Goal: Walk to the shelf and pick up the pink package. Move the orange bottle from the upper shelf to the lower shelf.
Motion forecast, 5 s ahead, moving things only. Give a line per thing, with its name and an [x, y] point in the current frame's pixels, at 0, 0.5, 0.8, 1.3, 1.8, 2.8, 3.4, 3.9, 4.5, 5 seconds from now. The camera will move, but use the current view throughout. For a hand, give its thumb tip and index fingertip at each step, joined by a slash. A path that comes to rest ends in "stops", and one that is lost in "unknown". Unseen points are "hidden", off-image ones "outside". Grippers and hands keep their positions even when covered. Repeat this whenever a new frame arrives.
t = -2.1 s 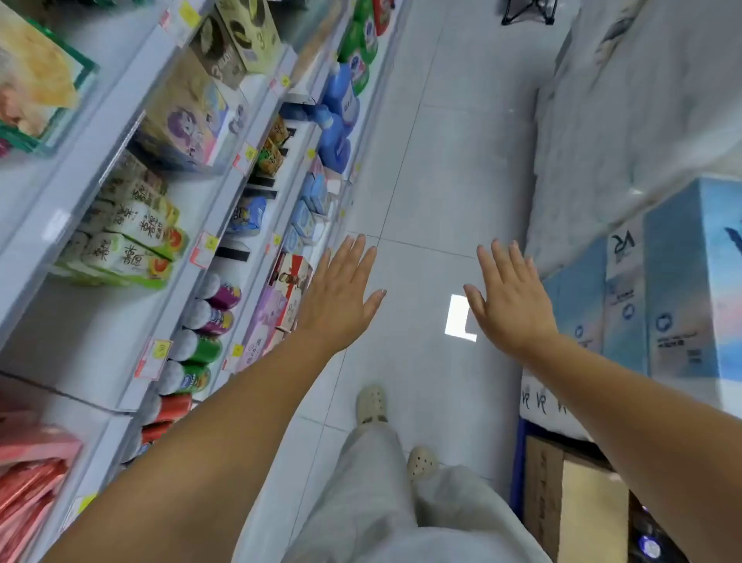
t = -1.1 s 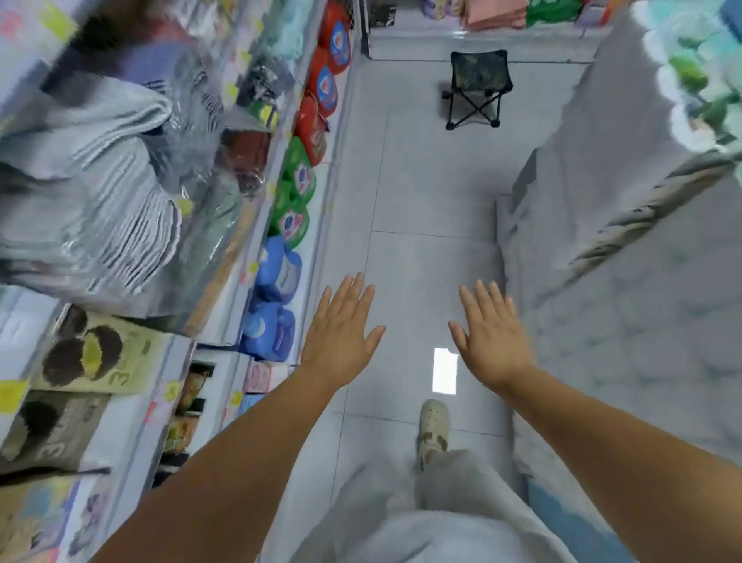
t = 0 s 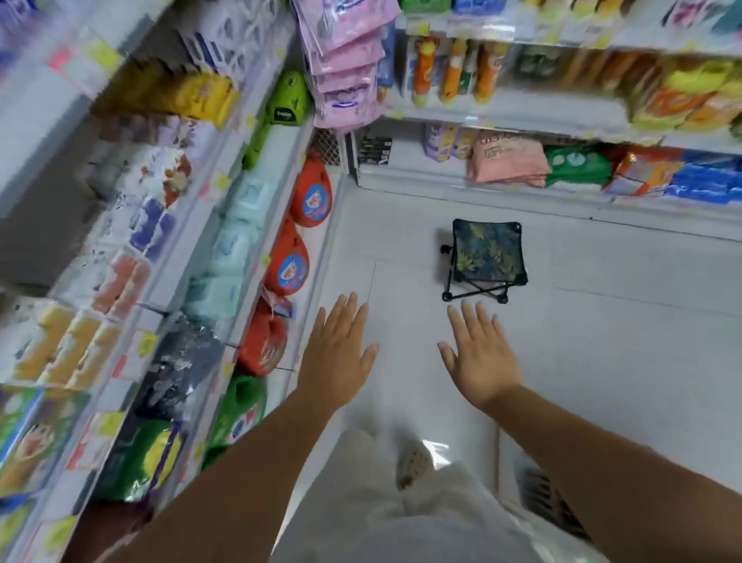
left hand: [372, 344]/[361, 309] [397, 164]/[393, 149] [421, 109]/[415, 99] [451, 58]/[449, 51] [484, 42]/[487, 35] [525, 107]/[514, 101] [504, 128]/[503, 113] [490, 125]/[483, 118] [529, 44]/[526, 19] [522, 44]/[522, 18]
right hand: [445, 340]/[458, 316] [451, 168]/[464, 155] [467, 110]/[478, 109] [484, 64]/[494, 72] [525, 24]/[532, 47] [551, 101]/[547, 105] [518, 125]/[520, 117] [524, 118]/[525, 104] [559, 6]/outside outside

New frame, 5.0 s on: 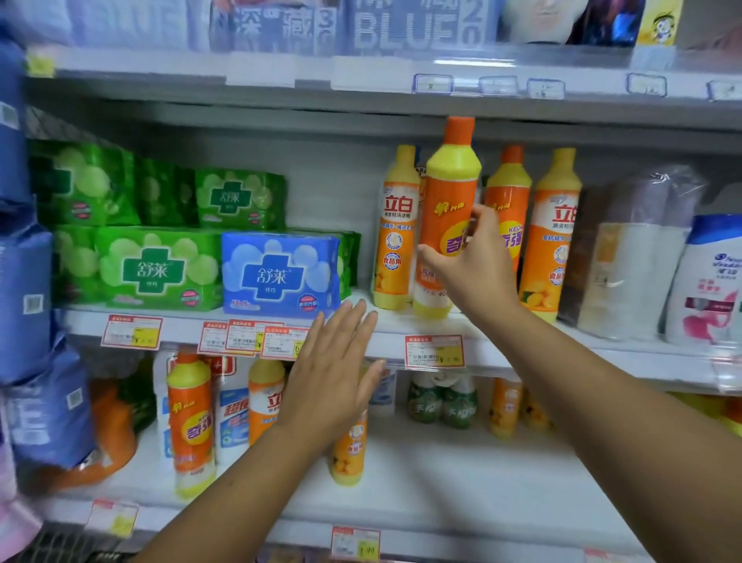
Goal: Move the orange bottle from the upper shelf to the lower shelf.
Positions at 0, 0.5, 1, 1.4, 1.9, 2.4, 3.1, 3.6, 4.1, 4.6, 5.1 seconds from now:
orange dish soap bottle with orange cap: [446, 223] [524, 420] [515, 432] [522, 436] stops
orange dish soap bottle with orange cap: [507, 211] [507, 211] [507, 211] [507, 211] [499, 234] [526, 184] [449, 431] [449, 423] [454, 427] stops
orange dish soap bottle with yellow cap: [551, 238] [551, 238] [551, 238] [551, 238] [551, 238] [551, 238] [551, 238] [551, 238] [551, 238] [547, 235] [674, 347]
left hand: [381, 358]/[370, 311] [387, 357]/[372, 312] [384, 354]/[367, 310] [385, 354]/[369, 311] [383, 358]/[371, 314] [384, 359]/[370, 313] [383, 356]/[368, 313] [385, 355]/[370, 311] [396, 354]/[382, 308] stops
right hand: [415, 241]/[461, 206] [490, 462]/[531, 415] [496, 448]/[526, 419] [512, 453]/[524, 431] [471, 246]/[524, 216] [483, 242]/[537, 188] [438, 467]/[455, 421] [438, 451]/[460, 425] [543, 267]/[562, 236] [515, 266]/[557, 242] [591, 419]/[642, 371]

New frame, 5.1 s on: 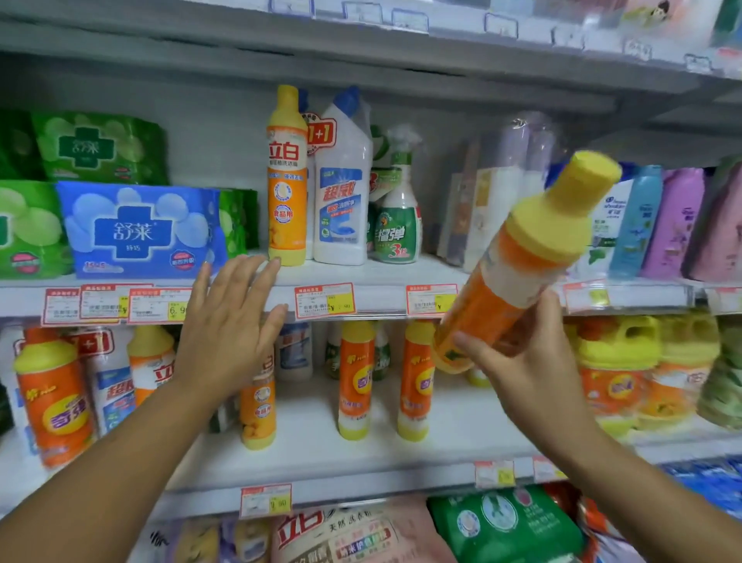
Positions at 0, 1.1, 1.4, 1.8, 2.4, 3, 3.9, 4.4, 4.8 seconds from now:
orange dish soap bottle with orange cap: [416, 376] [416, 376] [416, 376] [434, 363] stops
orange dish soap bottle with orange cap: [356, 376] [356, 376] [356, 376] [356, 376] [356, 376] [405, 360] [397, 359] stops
orange dish soap bottle with yellow cap: [516, 267] [488, 363] [466, 360] stops
orange dish soap bottle with yellow cap: [286, 178] [286, 178] [286, 178] [286, 178] [286, 178] [286, 178] [279, 175] [328, 116] [508, 360]
right hand: [454, 341]/[495, 293] [468, 391]/[493, 367] [456, 402]/[483, 382] [416, 397]/[440, 375] [343, 420]/[380, 381] [395, 389]/[413, 379] [263, 179]/[294, 166] [301, 165]/[338, 122] [482, 388]/[510, 352]

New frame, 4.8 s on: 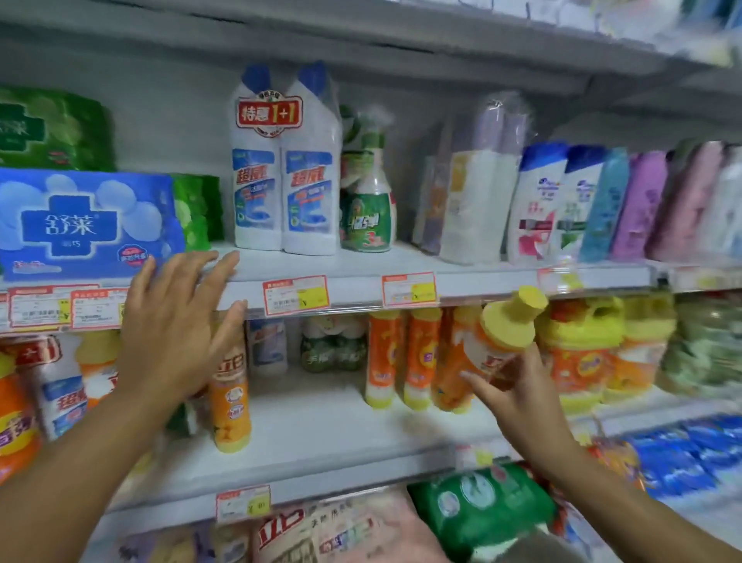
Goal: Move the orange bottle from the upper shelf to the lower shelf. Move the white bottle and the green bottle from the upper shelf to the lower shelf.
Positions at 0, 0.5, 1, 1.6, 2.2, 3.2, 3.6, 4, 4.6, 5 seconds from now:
orange dish soap bottle with yellow cap: [487, 348] [492, 362] [477, 365] stops
white cleaner bottle twin pack with blue caps: [284, 165] [284, 165] [284, 165] [283, 167] [312, 151] [330, 378] [325, 363] [309, 361] [317, 339] [317, 339]
green spray bottle twin pack: [365, 192] [365, 192] [365, 192] [365, 192] [365, 192] [365, 192] [365, 192] [365, 192] [348, 186] [348, 185]
left hand: [238, 301]/[226, 260] [236, 297]/[221, 257] [235, 301]/[225, 258] [217, 296]/[205, 260] [217, 296]/[204, 262] [214, 294]/[199, 255] [215, 293]/[199, 252] [215, 296]/[201, 253] [216, 298]/[203, 263] [217, 299]/[202, 264]
right hand: [461, 377]/[488, 340] [472, 367]/[491, 352] [407, 302]/[409, 277] [278, 185]/[308, 174] [317, 141]/[341, 146] [350, 410]/[367, 368] [329, 384]/[351, 361] [326, 404]/[335, 382] [349, 220]/[396, 162] [348, 228]/[375, 187]

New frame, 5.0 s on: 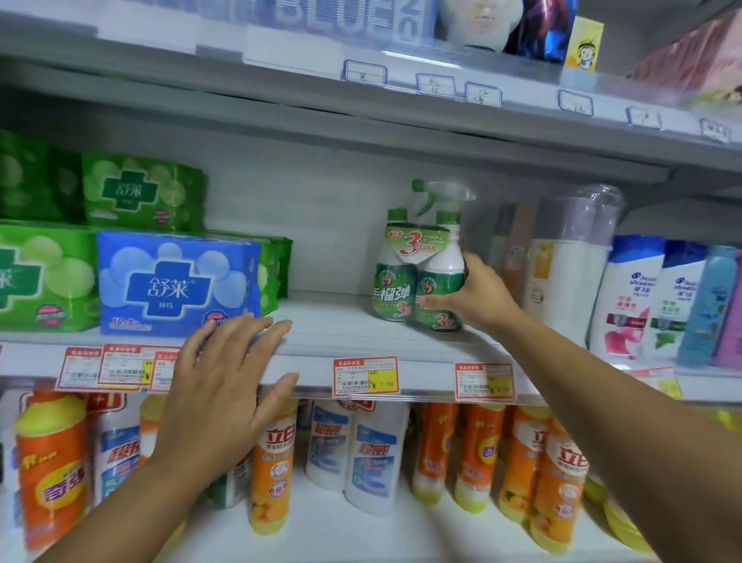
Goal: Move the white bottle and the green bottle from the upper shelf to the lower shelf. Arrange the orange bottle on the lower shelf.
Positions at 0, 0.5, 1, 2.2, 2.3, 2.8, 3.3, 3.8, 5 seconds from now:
orange dish soap bottle with yellow cap: [560, 479] [560, 479] [560, 479] [560, 479] [560, 479] [560, 479] [552, 474] [470, 467] [442, 462]
green spray bottle twin pack: [420, 261] [467, 230] [413, 503] [351, 467] [347, 463] [342, 458] stops
left hand: [288, 373]/[276, 332] [288, 373]/[277, 330] [290, 372]/[277, 326] [342, 526]/[317, 467] [341, 535]/[319, 479] outside/[442, 508] [452, 541]/[442, 488] [475, 518]/[456, 466] [442, 500]/[416, 442]
right hand: [418, 305]/[446, 264] [472, 326]/[503, 229] outside/[441, 482] [368, 532]/[390, 458] [362, 524]/[385, 452] [544, 498]/[571, 482] [519, 509]/[544, 481] [471, 524]/[467, 479] [494, 518]/[493, 470]

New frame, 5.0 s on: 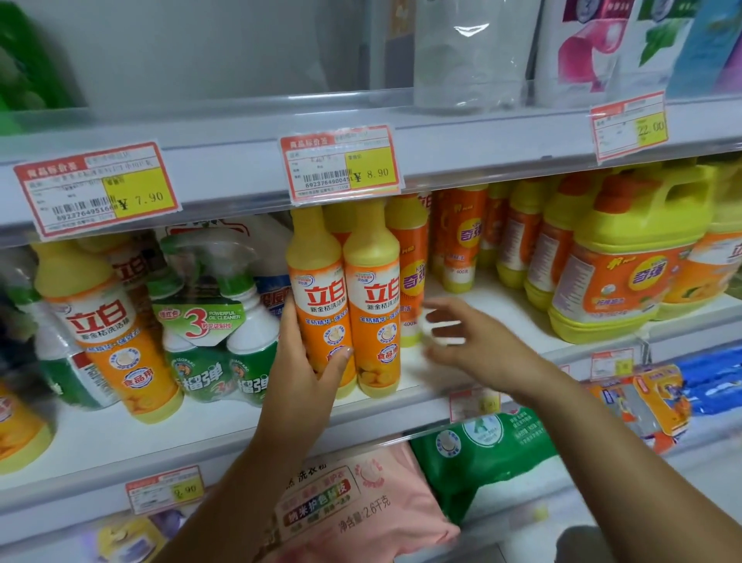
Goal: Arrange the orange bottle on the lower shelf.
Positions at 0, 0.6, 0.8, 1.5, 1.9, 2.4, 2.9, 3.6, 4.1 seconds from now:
orange dish soap bottle with orange cap: [409, 265] [443, 261] [484, 250] [489, 243] stops
orange dish soap bottle with yellow cap: [373, 302] [376, 300] [376, 297] [375, 297] [376, 296] [431, 252] [431, 245] stops
left hand: [351, 346]/[308, 288] [384, 363]/[321, 287] [383, 361]/[322, 291] [381, 359]/[323, 293] [357, 354]/[316, 293] [363, 352]/[318, 297] [364, 355]/[321, 299] [364, 355]/[326, 299] [362, 355]/[326, 296]
right hand: [415, 351]/[417, 301] [424, 300]/[444, 265] [464, 285]/[483, 254] [479, 279]/[513, 250] [364, 350]/[379, 291] [417, 290]/[437, 254] [413, 289]/[438, 269] [419, 283]/[440, 265] [415, 297]/[438, 275]

